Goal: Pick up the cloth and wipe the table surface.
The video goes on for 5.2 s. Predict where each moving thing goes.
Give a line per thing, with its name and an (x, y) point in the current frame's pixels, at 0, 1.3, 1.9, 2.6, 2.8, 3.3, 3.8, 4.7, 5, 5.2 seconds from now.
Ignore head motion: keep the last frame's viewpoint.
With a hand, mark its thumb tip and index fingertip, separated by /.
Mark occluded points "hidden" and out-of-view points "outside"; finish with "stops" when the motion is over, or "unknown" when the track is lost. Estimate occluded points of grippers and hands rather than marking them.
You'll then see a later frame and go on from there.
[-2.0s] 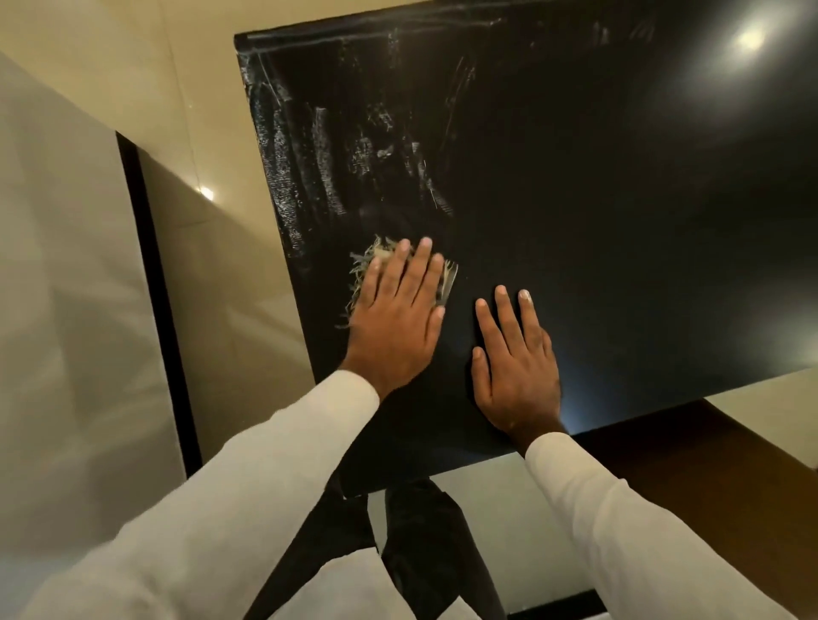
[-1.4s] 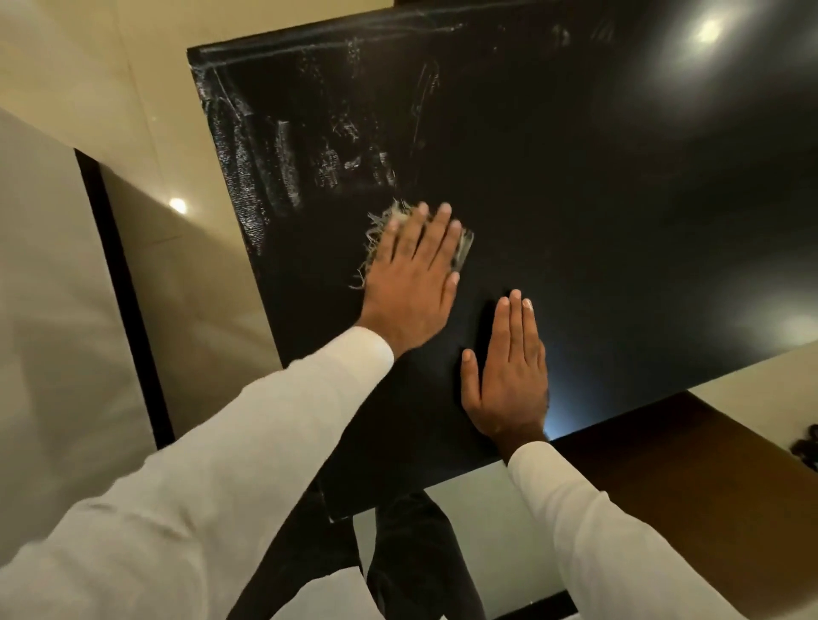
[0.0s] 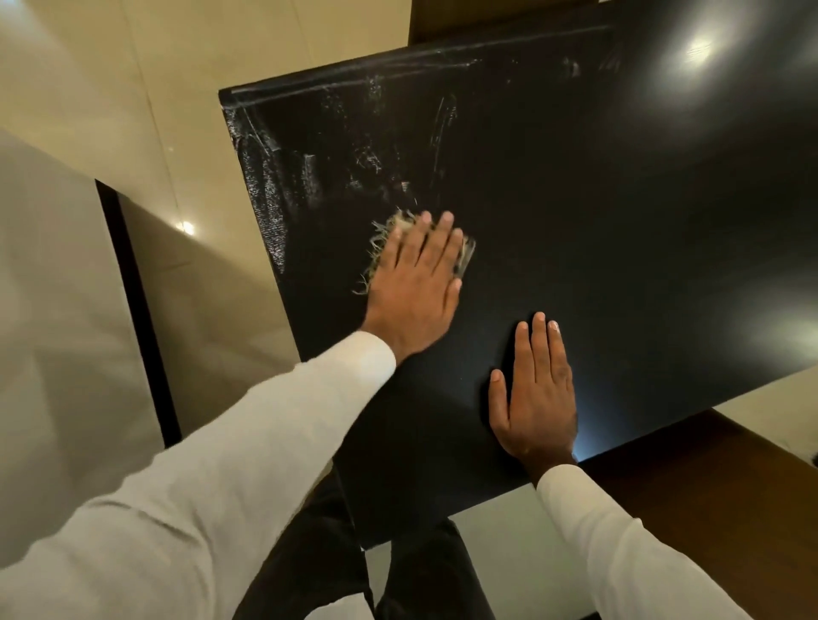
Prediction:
checkered frayed cloth: (419, 251) (401, 205) (426, 243) (418, 165) (485, 121) (421, 142) (453, 185) (449, 153) (516, 181) (497, 127)
left hand: (459, 276)/(451, 220) (439, 217)/(423, 170) (374, 207)/(372, 157) (368, 215)/(370, 164) (370, 212)/(371, 161) (371, 151)/(376, 105) (369, 144)/(373, 96) (370, 148)/(375, 99) (420, 123)/(433, 82) (438, 125)/(454, 82)
right hand: (500, 368)/(532, 323) (501, 367)/(528, 325) (407, 262)/(449, 222) (384, 182)/(407, 143) (451, 129)/(479, 93) (381, 158)/(409, 120) (411, 194)/(454, 161) (410, 164)/(443, 129) (474, 180)/(522, 160) (457, 131)/(494, 101)

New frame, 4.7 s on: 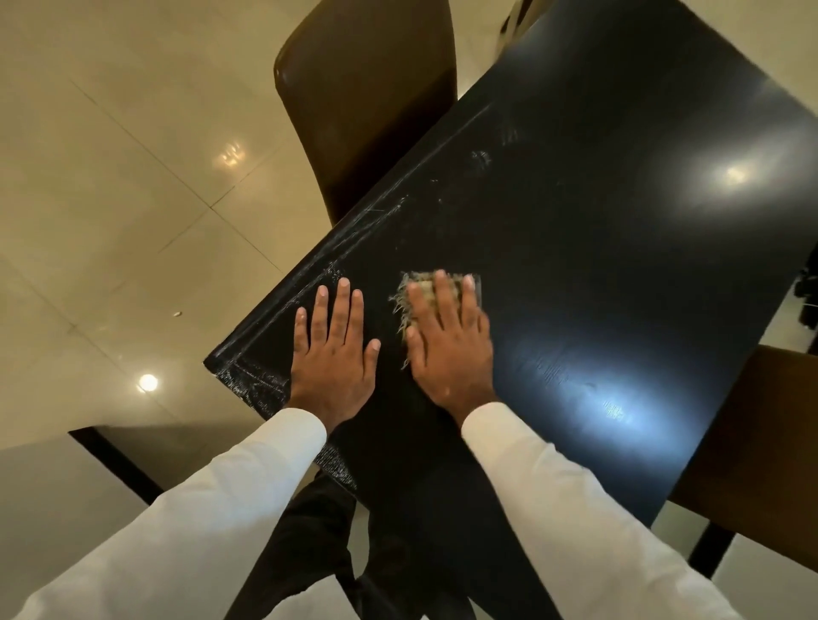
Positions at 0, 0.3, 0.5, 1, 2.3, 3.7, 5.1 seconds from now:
checkered frayed cloth: (440, 303) (508, 296) (465, 258) (476, 225) (445, 131) (502, 126) (423, 231)
left hand: (373, 339)/(350, 291) (404, 295)/(389, 247) (415, 282)/(405, 236) (415, 282)/(406, 236) (424, 249)/(410, 207) (402, 277)/(382, 234) (361, 308)/(327, 266)
right hand: (413, 330)/(422, 283) (473, 312)/(501, 274) (435, 279)/(449, 237) (446, 243)/(465, 202) (417, 147)/(433, 110) (476, 137)/(496, 106) (399, 256)/(410, 211)

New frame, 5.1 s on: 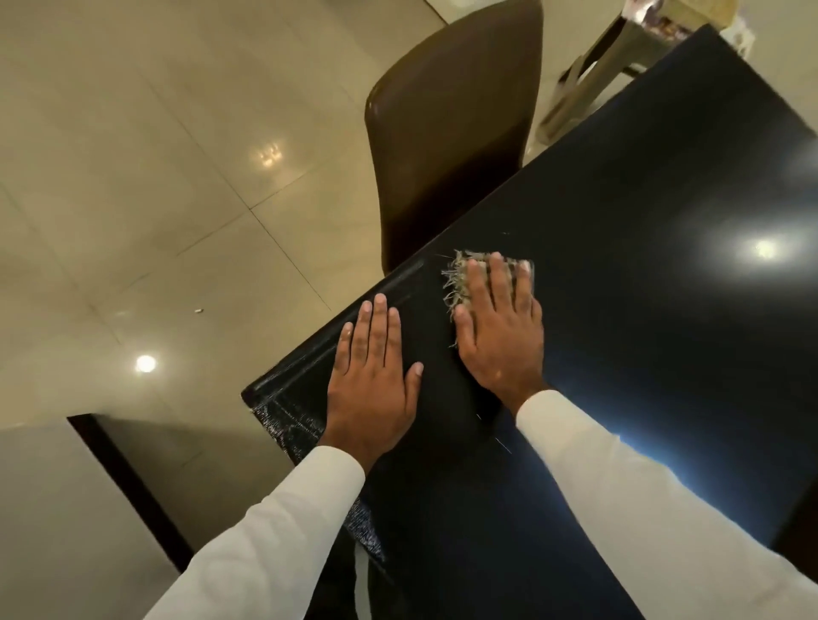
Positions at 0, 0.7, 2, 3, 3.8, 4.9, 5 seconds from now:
checkered frayed cloth: (492, 286) (504, 297) (429, 390) (445, 338) (399, 481) (331, 490) (291, 442)
left hand: (416, 359)/(387, 308) (394, 390)/(349, 337) (381, 460)/(309, 360) (397, 514)/(319, 387) (460, 508)/(418, 442) (380, 505)/(338, 454) (338, 452)/(290, 409)
right hand: (463, 308)/(481, 263) (473, 318)/(493, 275) (409, 427)/(417, 369) (407, 364)/(431, 314) (455, 440)/(449, 396) (432, 426)/(437, 381) (431, 426)/(437, 380)

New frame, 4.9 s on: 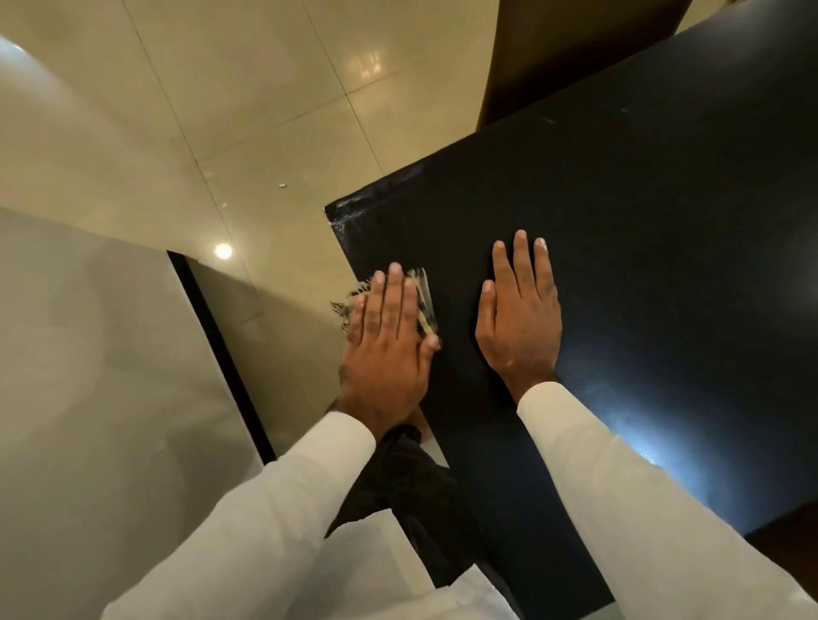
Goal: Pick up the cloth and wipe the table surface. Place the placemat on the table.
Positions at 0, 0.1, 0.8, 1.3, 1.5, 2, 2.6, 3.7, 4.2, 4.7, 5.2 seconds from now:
checkered frayed cloth: (387, 307) (362, 257) (393, 174) (367, 258) (415, 359) (515, 467) (567, 394) outside outside outside outside
left hand: (428, 332)/(400, 278) (400, 277)/(366, 228) (432, 189)/(405, 139) (396, 280)/(363, 232) (447, 393)/(427, 337) (537, 525)/(553, 463) (433, 387)/(430, 328) (499, 526)/(516, 460) outside outside outside
right hand: (493, 277)/(508, 240) (492, 277)/(509, 239) (494, 277)/(510, 239) (512, 273)/(527, 239) (554, 303)/(569, 270) (549, 529)/(565, 488) (518, 390)/(568, 368) outside outside outside outside

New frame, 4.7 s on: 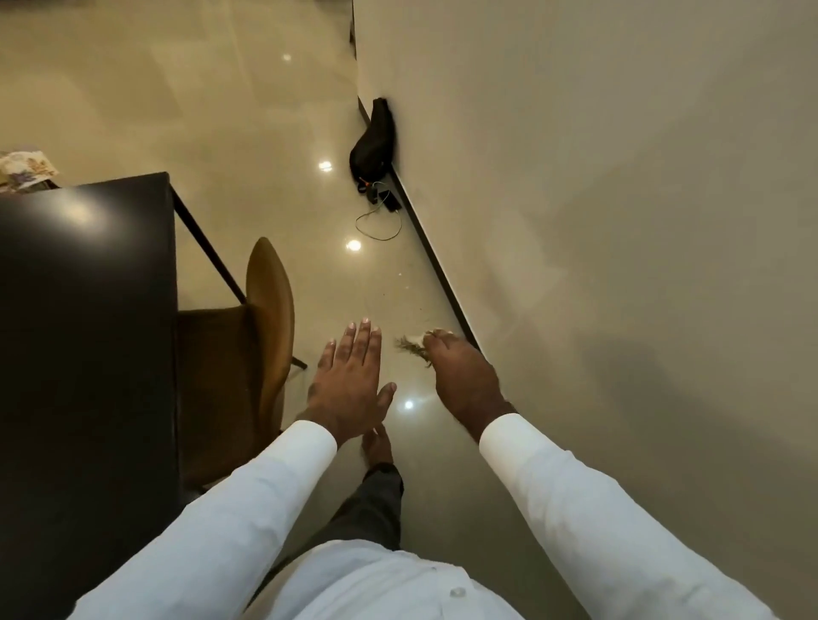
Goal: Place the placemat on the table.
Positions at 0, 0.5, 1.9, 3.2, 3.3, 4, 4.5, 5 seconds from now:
checkered frayed cloth: (417, 346) (399, 211) (207, 77) outside outside outside outside outside
left hand: (395, 377)/(373, 325) (374, 241)/(349, 206) (210, 95)/(172, 83) outside outside outside outside outside
right hand: (445, 359)/(432, 340) (424, 227)/(401, 208) (235, 81)/(213, 75) outside outside outside outside outside

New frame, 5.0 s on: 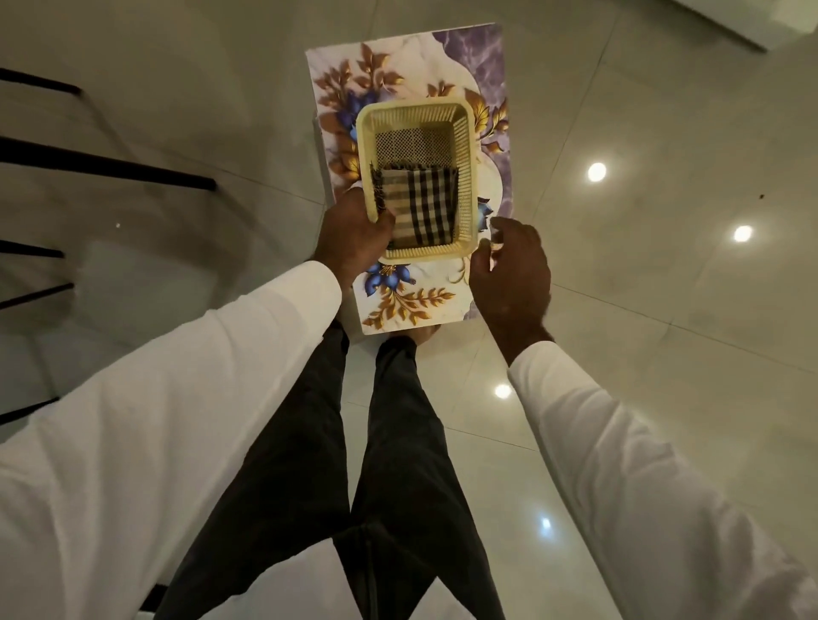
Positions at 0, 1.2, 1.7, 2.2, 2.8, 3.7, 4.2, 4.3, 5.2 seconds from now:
checkered frayed cloth: (417, 205) (331, 214) (308, 205) (413, 207) (409, 233) (409, 233) hidden hidden hidden
yellow plastic basket: (418, 180) (322, 175) (295, 168) (417, 179) (409, 244) (409, 244) hidden hidden hidden
floral placemat: (414, 182) (421, 185) (544, 210) (630, 302) (543, 266) outside outside outside outside
left hand: (389, 208)/(380, 192) (285, 232)/(287, 205) (254, 226)/(264, 202) (372, 218)/(383, 203) (376, 203)/(383, 236) outside outside outside outside
right hand: (482, 244)/(496, 222) (492, 253)/(503, 262) (596, 325)/(593, 314) (666, 431)/(657, 415) (622, 403)/(613, 390) outside outside outside outside

